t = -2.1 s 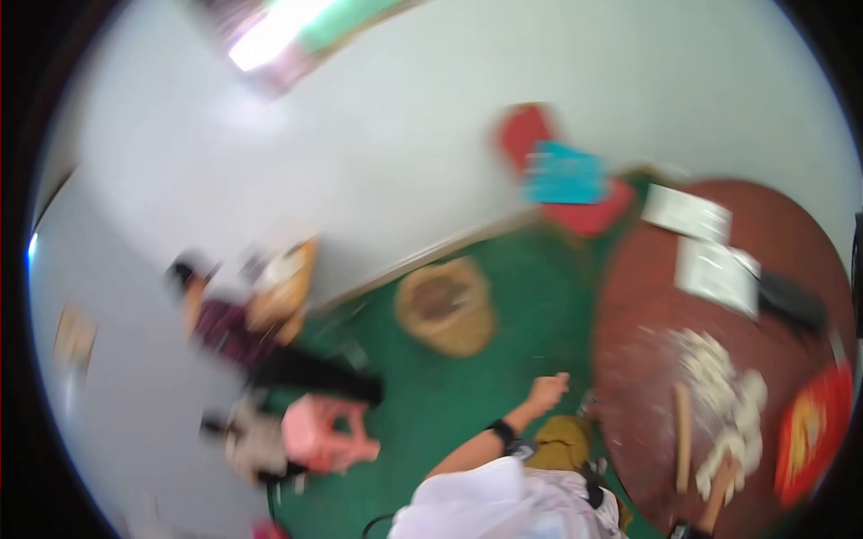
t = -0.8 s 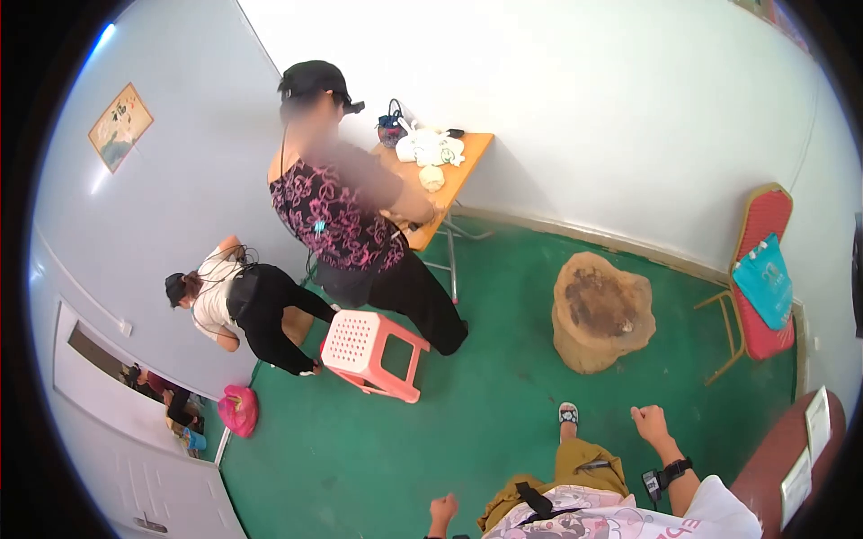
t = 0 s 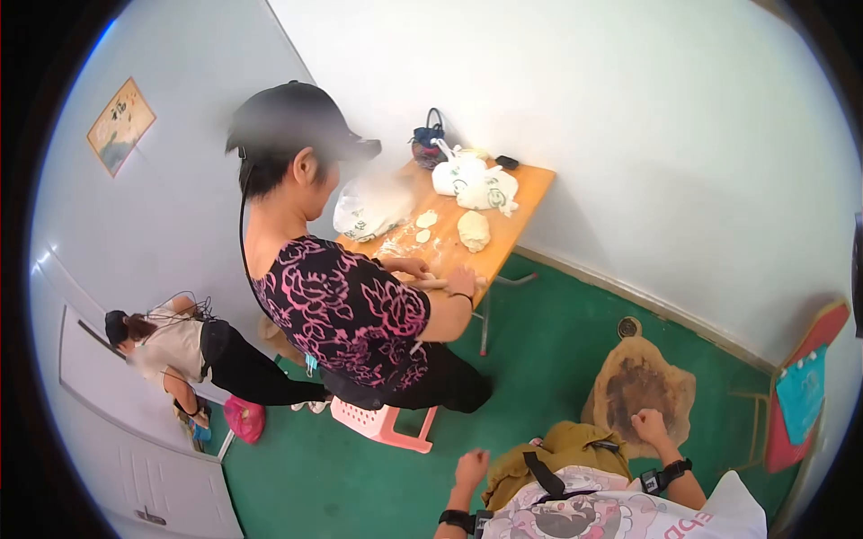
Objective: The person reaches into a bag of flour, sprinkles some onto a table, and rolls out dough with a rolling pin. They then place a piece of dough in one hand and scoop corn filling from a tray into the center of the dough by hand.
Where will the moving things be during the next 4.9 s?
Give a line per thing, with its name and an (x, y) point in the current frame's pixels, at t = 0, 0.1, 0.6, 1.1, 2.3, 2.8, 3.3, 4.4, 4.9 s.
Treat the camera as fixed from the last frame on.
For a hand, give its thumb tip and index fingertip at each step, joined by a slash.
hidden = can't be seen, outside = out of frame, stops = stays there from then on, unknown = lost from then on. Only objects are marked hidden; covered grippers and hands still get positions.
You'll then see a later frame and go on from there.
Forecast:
handful of white flour: hidden hidden hidden hidden hidden hidden hidden (390, 169) (539, 231)
left hand: (489, 452)/(483, 457) (502, 419)/(496, 424) (535, 248)/(533, 258) (405, 175)/(403, 181) (354, 186)/(353, 191) (364, 203)/(362, 207) (363, 228)/(361, 231) (381, 163)/(380, 167) (514, 235)/(529, 236)
right hand: (634, 416)/(638, 420) (631, 394)/(635, 398) (594, 272)/(600, 276) (605, 208)/(612, 211) (547, 179)/(552, 179) (549, 177)/(555, 178) (549, 177)/(556, 178) (545, 175)/(551, 176) (539, 197)/(541, 196)

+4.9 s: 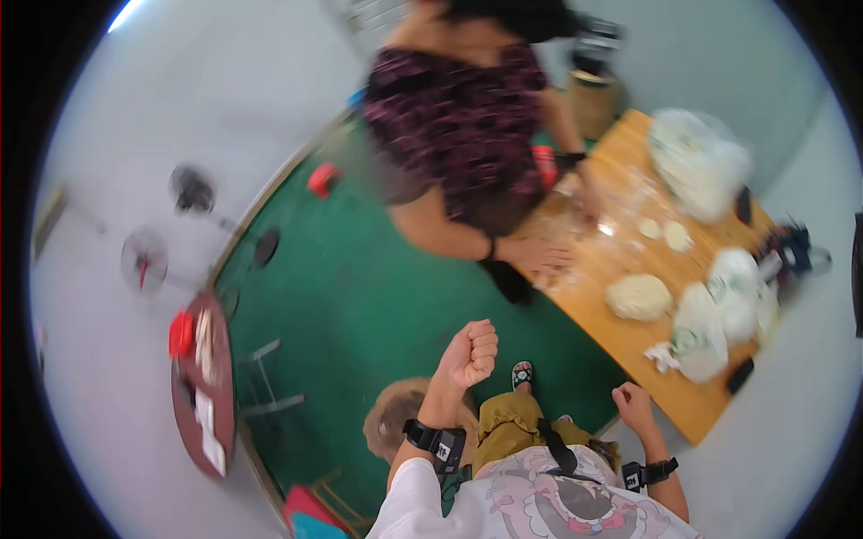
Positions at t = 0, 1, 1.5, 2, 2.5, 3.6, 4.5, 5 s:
wooden rolling pin: hidden (207, 325) (207, 325) (207, 325) (209, 322) (204, 305) stops
handful of white flour: (476, 350) (234, 365) (209, 341) (201, 352) (202, 361) (207, 331) (207, 344) (209, 348)
left hand: (484, 315)/(468, 333) (229, 358)/(230, 368) (203, 340)/(204, 344) (197, 354)/(197, 356) (198, 364)/(196, 363) (208, 313)/(204, 323) (205, 332)/(203, 343) (208, 329)/(204, 340)
right hand: (613, 390)/(617, 395) (274, 315)/(282, 313) (238, 281)/(244, 279) (216, 284)/(221, 281) (196, 313)/(193, 313) (191, 294)/(190, 295) stops

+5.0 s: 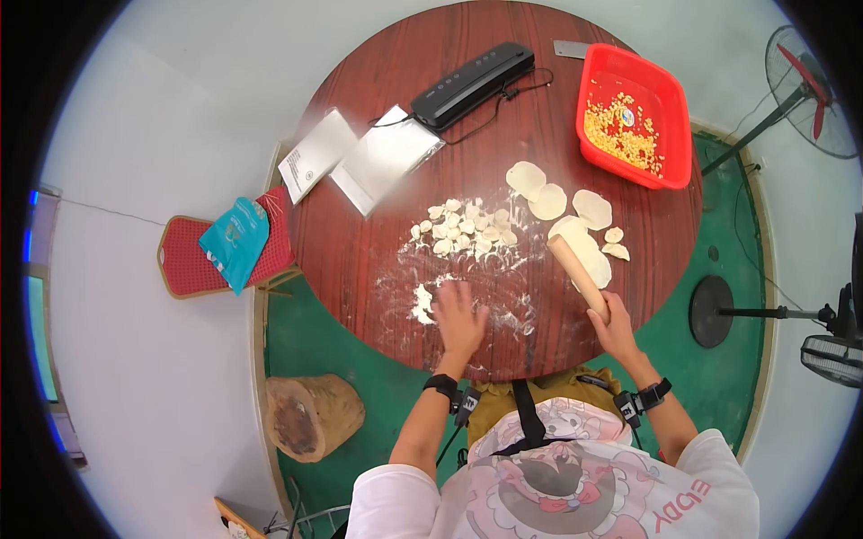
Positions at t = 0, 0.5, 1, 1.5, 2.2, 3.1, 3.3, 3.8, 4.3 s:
wooden rolling pin: (581, 279) (566, 288) (554, 298) (564, 318) (534, 305) (440, 240) (413, 222) (524, 286) (526, 288)
small round dough piece: hidden hidden hidden hidden (446, 269) hidden hidden (482, 300) (479, 315)
left hand: (480, 308)/(457, 286) (506, 341)/(488, 311) (520, 345)/(518, 315) (448, 258)/(433, 243) (441, 271)/(448, 272) (467, 286)/(469, 283) (470, 290)/(474, 290) (486, 299)/(487, 299) (477, 309)/(486, 312)
right hand: (592, 312)/(600, 294) (578, 322)/(586, 304) (568, 332)/(574, 314) (572, 341)/(576, 326) (540, 323)/(543, 310) (438, 232)/(445, 227) (446, 229)/(445, 222) (540, 301)/(543, 289) (538, 302)/(540, 290)

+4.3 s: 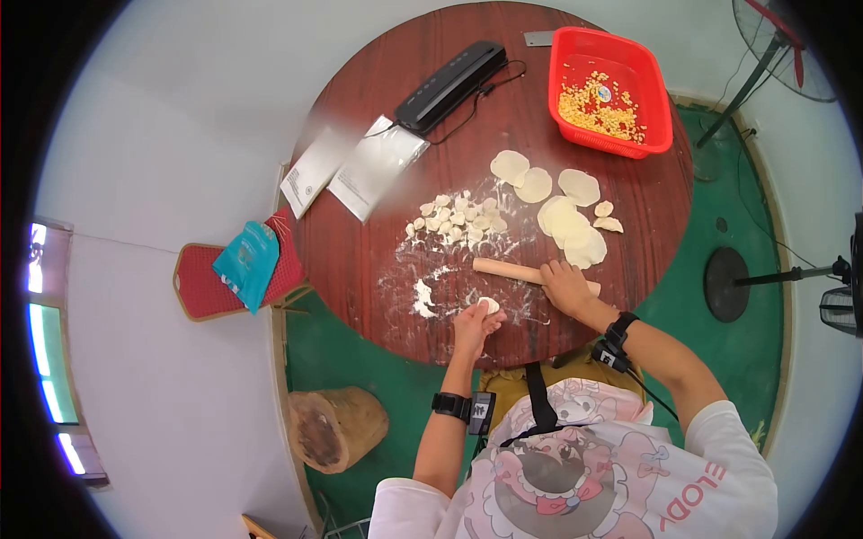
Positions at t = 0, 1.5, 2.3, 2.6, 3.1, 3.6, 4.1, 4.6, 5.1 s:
wooden rolling pin: (534, 276) (512, 297) (512, 301) (515, 307) (515, 304) (510, 293) (521, 312) (545, 327) (533, 319)
small round dough piece: (488, 306) (498, 297) (498, 302) (501, 307) (501, 304) (497, 296) (501, 303) (509, 302) (503, 309)
left hand: (485, 300)/(494, 302) (476, 294)/(454, 274) (479, 298)/(460, 278) (484, 309)/(467, 288) (483, 307)/(466, 286) (474, 295)/(454, 271) (491, 314)/(472, 292) (501, 299)/(497, 293) (474, 305)/(470, 305)
right hand: (546, 287)/(547, 274) (513, 302)/(507, 268) (512, 306)/(509, 271) (516, 322)/(511, 284) (514, 325)/(507, 285) (503, 310)/(500, 263) (533, 324)/(524, 299) (561, 327)/(554, 316) (548, 321)/(544, 307)

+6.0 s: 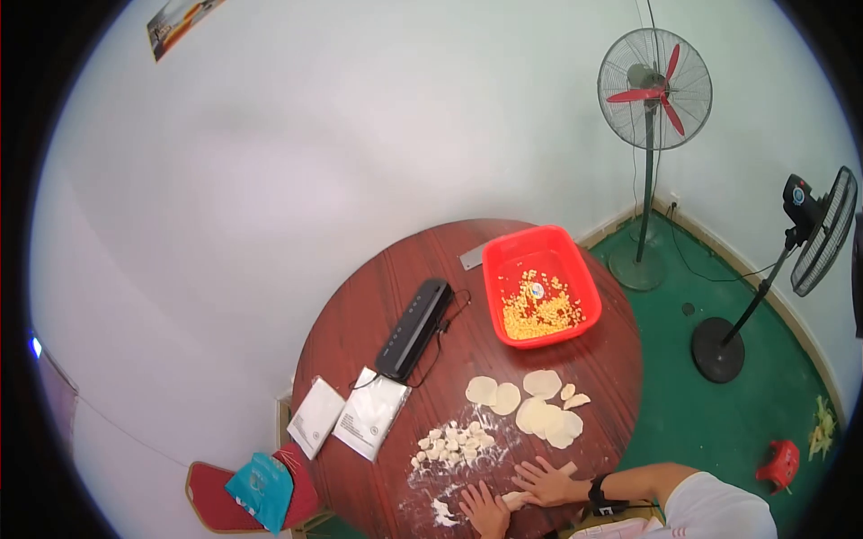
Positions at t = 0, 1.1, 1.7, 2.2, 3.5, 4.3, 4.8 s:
wooden rolling pin: (523, 496) (524, 493) (522, 489) (517, 488) (512, 484) (508, 481) (526, 488)
left hand: (500, 496)/(480, 482) (498, 496)/(480, 481) (495, 489)/(473, 475) (488, 485)/(467, 473) (475, 476)/(453, 468) (472, 472)/(451, 463) (494, 495)/(474, 483)
right hand: (524, 499)/(514, 478) (522, 496)/(512, 476) (518, 486)/(506, 467) (510, 482)/(495, 463) (500, 470)/(486, 452) (491, 466)/(481, 444) (503, 361)/(499, 324)

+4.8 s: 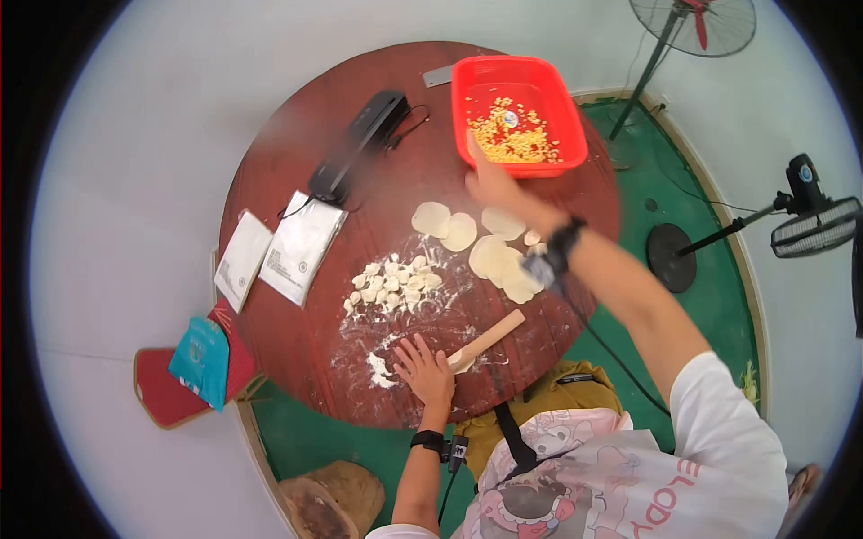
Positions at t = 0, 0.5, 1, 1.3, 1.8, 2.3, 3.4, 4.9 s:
wooden rolling pin: (476, 348) (466, 342) (472, 353) (457, 335) (476, 357) (457, 337) (474, 355) (473, 354)
small round dough piece: (462, 364) (459, 358) (460, 362) (453, 355) (465, 366) (454, 353) (461, 363) (451, 347)
left hand: (439, 353)/(416, 336) (430, 334)/(406, 319) (436, 353)/(409, 339) (414, 321)/(390, 306) unknown
right hand: (469, 180)/(471, 133) (464, 318)/(451, 292) (476, 356)/(468, 324) (452, 315)/(441, 288) (483, 362)/(473, 330) (453, 315)/(440, 289) (479, 361)/(470, 325) (490, 354)/(481, 342)

